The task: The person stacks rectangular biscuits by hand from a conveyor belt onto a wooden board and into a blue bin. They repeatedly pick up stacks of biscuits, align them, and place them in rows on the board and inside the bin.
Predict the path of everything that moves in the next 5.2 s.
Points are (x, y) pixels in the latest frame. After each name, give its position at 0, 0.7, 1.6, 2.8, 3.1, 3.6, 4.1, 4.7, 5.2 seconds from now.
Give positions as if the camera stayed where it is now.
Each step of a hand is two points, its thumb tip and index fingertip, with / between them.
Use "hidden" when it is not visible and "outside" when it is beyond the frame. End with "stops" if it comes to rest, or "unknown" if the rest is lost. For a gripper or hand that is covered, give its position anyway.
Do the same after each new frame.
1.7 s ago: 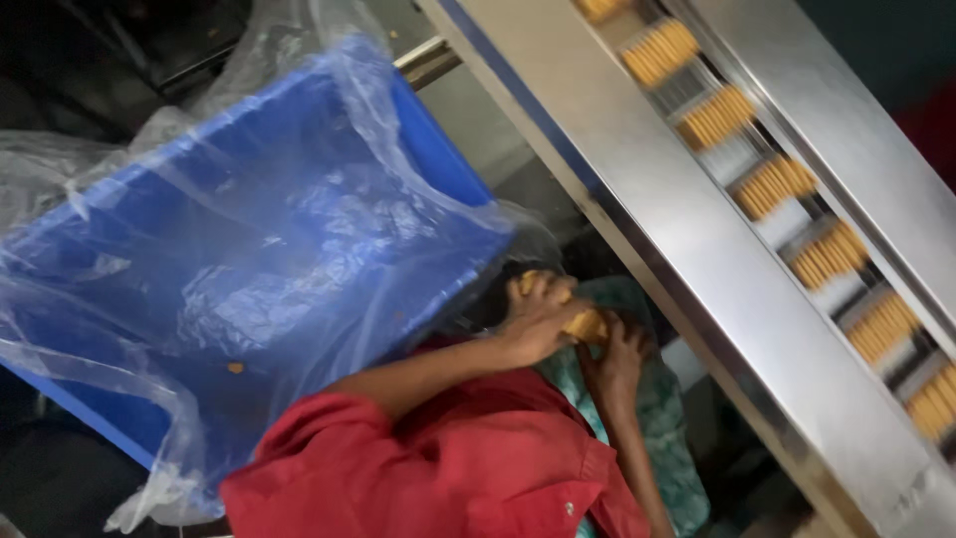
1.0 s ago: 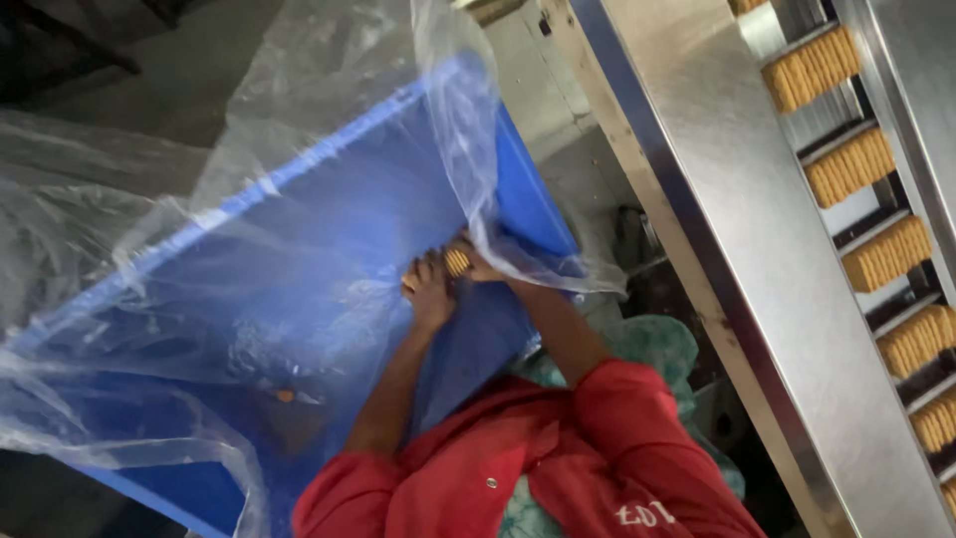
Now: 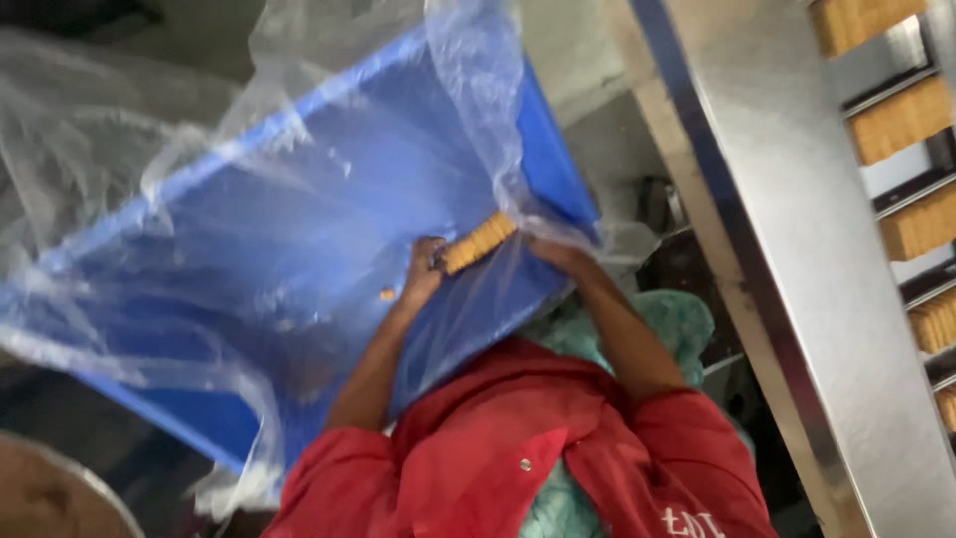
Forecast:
blue bin with plastic liner: (306, 247) (306, 247) (307, 314) hidden hidden hidden (209, 219) stops
stack of biscuits: (478, 242) (379, 194) stops
stack of biscuits: hidden hidden hidden outside outside outside (533, 200) (309, 259) (317, 277)
broken biscuit piece: (387, 294) (211, 8) hidden hidden hidden hidden hidden hidden hidden
left hand: (445, 251)/(445, 225) (229, 201)/(173, 180) (132, 300)/(78, 307) outside (692, 520)/outside (683, 498)/(722, 512) (501, 223)/(520, 174) (294, 290)/(276, 270) (358, 258)/(350, 240)
right hand: (517, 229)/(512, 209) (529, 228)/(528, 216) (548, 255)/(543, 229) outside outside outside (554, 236)/(579, 196) (343, 249)/(315, 225) (437, 235)/(426, 220)

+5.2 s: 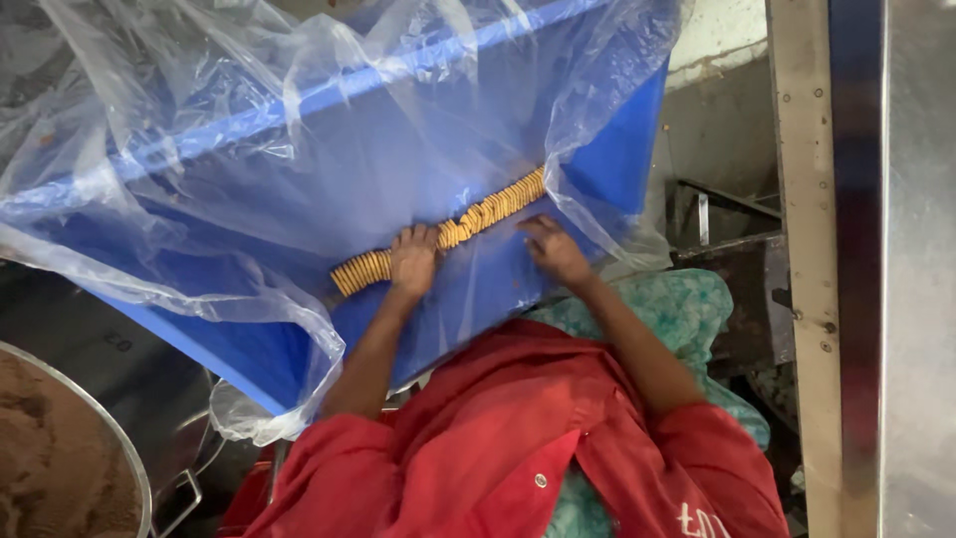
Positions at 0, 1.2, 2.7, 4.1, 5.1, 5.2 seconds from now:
stack of biscuits: (391, 262) (414, 230) hidden (407, 223) stops
left hand: (435, 249)/(430, 230) (365, 242)/(360, 227) outside outside outside outside
right hand: (528, 242)/(520, 225) (560, 245)/(554, 230) outside outside outside outside

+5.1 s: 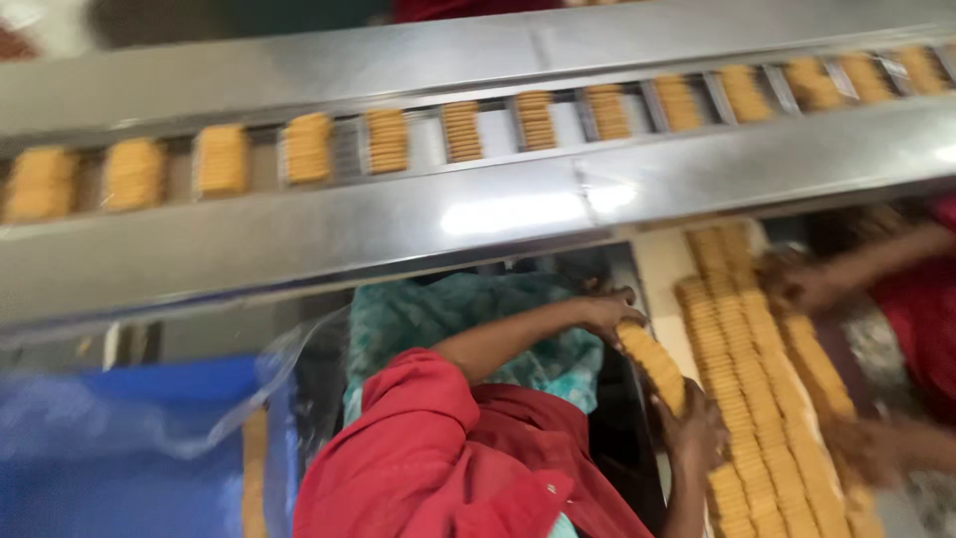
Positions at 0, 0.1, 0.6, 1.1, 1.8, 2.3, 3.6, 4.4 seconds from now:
stack of biscuits: (254, 520) (254, 520) (254, 520) (254, 520) (254, 520) (304, 537) outside outside
stack of biscuits: (653, 363) (619, 335) (328, 407) (264, 511) (222, 469) (226, 429) stops
single rectangular biscuit: hidden hidden hidden hidden hidden (259, 504) (226, 500) hidden
left hand: (620, 353)/(652, 324) (589, 333)/(613, 302) (331, 446)/(287, 419) (302, 537)/outside (250, 521)/(225, 527) outside (249, 477)/(226, 482) outside
right hand: (653, 392)/(691, 372) (629, 371)/(655, 337) (382, 381)/(352, 356) (288, 466)/(238, 484) (291, 409)/(258, 419) (305, 377)/(278, 385) (313, 365)/(290, 367) (302, 382)/(281, 385)

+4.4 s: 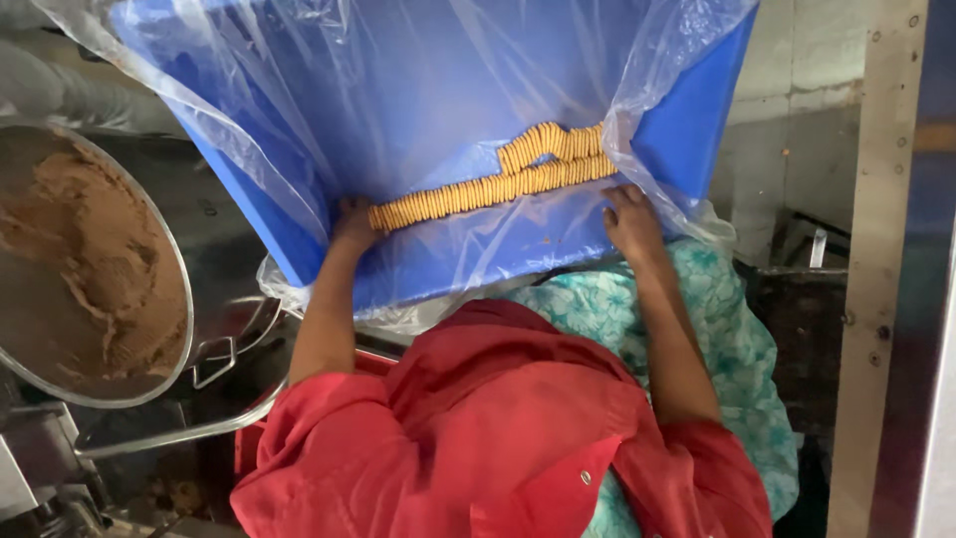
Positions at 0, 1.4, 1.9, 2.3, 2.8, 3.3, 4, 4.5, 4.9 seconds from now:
stack of biscuits: (433, 202) (444, 183) (485, 173) (485, 173) (485, 173) (485, 173) (485, 173) hidden hidden
left hand: (383, 230)/(366, 199) (372, 186)/(374, 172) (523, 155)/(522, 140) outside outside outside outside outside outside
right hand: (606, 213)/(604, 193) (488, 209)/(486, 189) (623, 293)/(642, 279) outside outside outside outside (889, 536)/outside outside

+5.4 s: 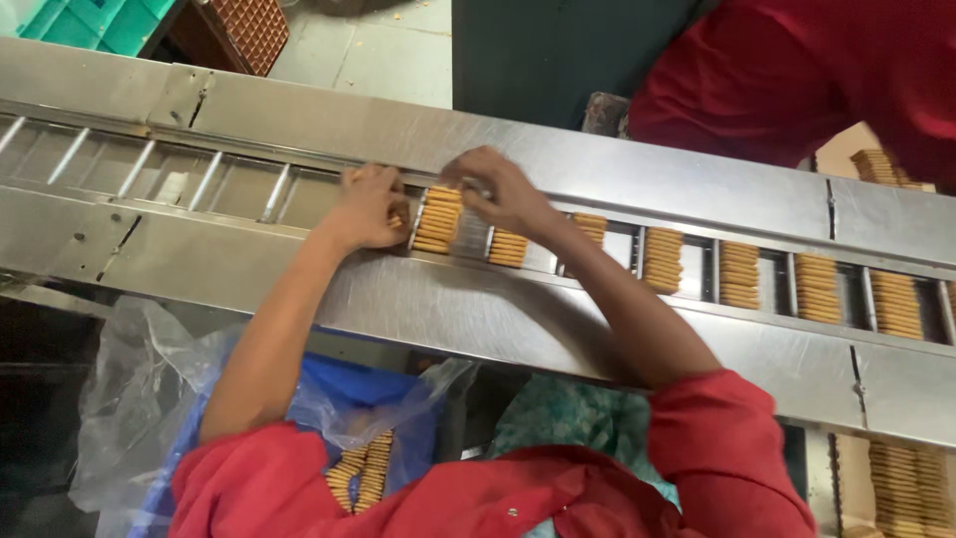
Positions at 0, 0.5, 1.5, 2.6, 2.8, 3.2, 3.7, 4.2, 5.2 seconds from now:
stack of biscuits: hidden hidden (787, 430) (761, 383) (737, 388) (740, 397) (781, 394) (523, 213) (560, 212)
left hand: (402, 232)/(398, 211) (527, 230)/(537, 218) (750, 383)/(786, 368) (742, 373)/(751, 353) (716, 369)/(708, 355) (727, 391)/(739, 373) (746, 407)/(763, 369) (516, 248)/(525, 228) (539, 179)/(514, 167)
right hand: (469, 194)/(449, 180) (635, 395)/(627, 372) (785, 487)/(839, 478) (758, 400)/(799, 384) (743, 419)/(774, 402) (744, 414)/(745, 402) (816, 416)/(831, 377) (574, 252)/(579, 234) (552, 189)/(583, 187)

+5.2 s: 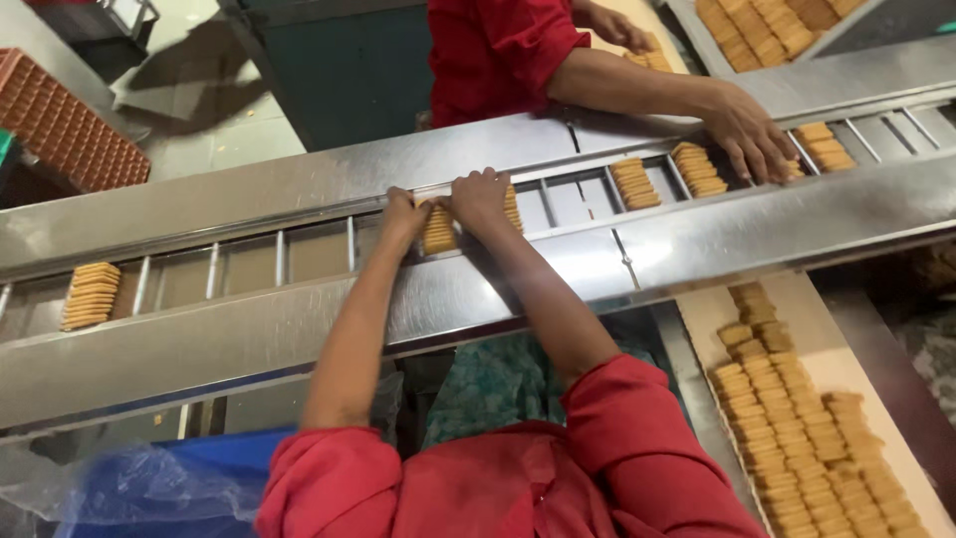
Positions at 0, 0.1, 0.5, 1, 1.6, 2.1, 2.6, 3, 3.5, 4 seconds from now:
stack of biscuits: (456, 224) (478, 213) (547, 191) hidden hidden hidden hidden hidden hidden hidden
stack of biscuits: hidden hidden hidden (727, 411) (718, 412) (713, 398) (346, 231) (338, 246) hidden hidden
stack of biscuits: hidden hidden hidden hidden hidden hidden hidden hidden (724, 308) (726, 360)
left hand: (431, 203)/(407, 200) (453, 196)/(428, 188) (530, 194)/(509, 173) (692, 382)/(722, 353) (677, 397)/(710, 376) (705, 417)/(711, 376) (374, 255)/(372, 215) (347, 262)/(337, 251) (623, 384)/(635, 372) (701, 347)/(715, 328)
right hand: (436, 203)/(464, 196) (456, 191)/(479, 179) (548, 179)/(553, 164) (780, 439)/(836, 435) (727, 457)/(761, 431) (703, 412)/(725, 377) (490, 238)/(465, 211) (508, 217)/(505, 211) (690, 385)/(761, 378) (715, 405)/(734, 386)

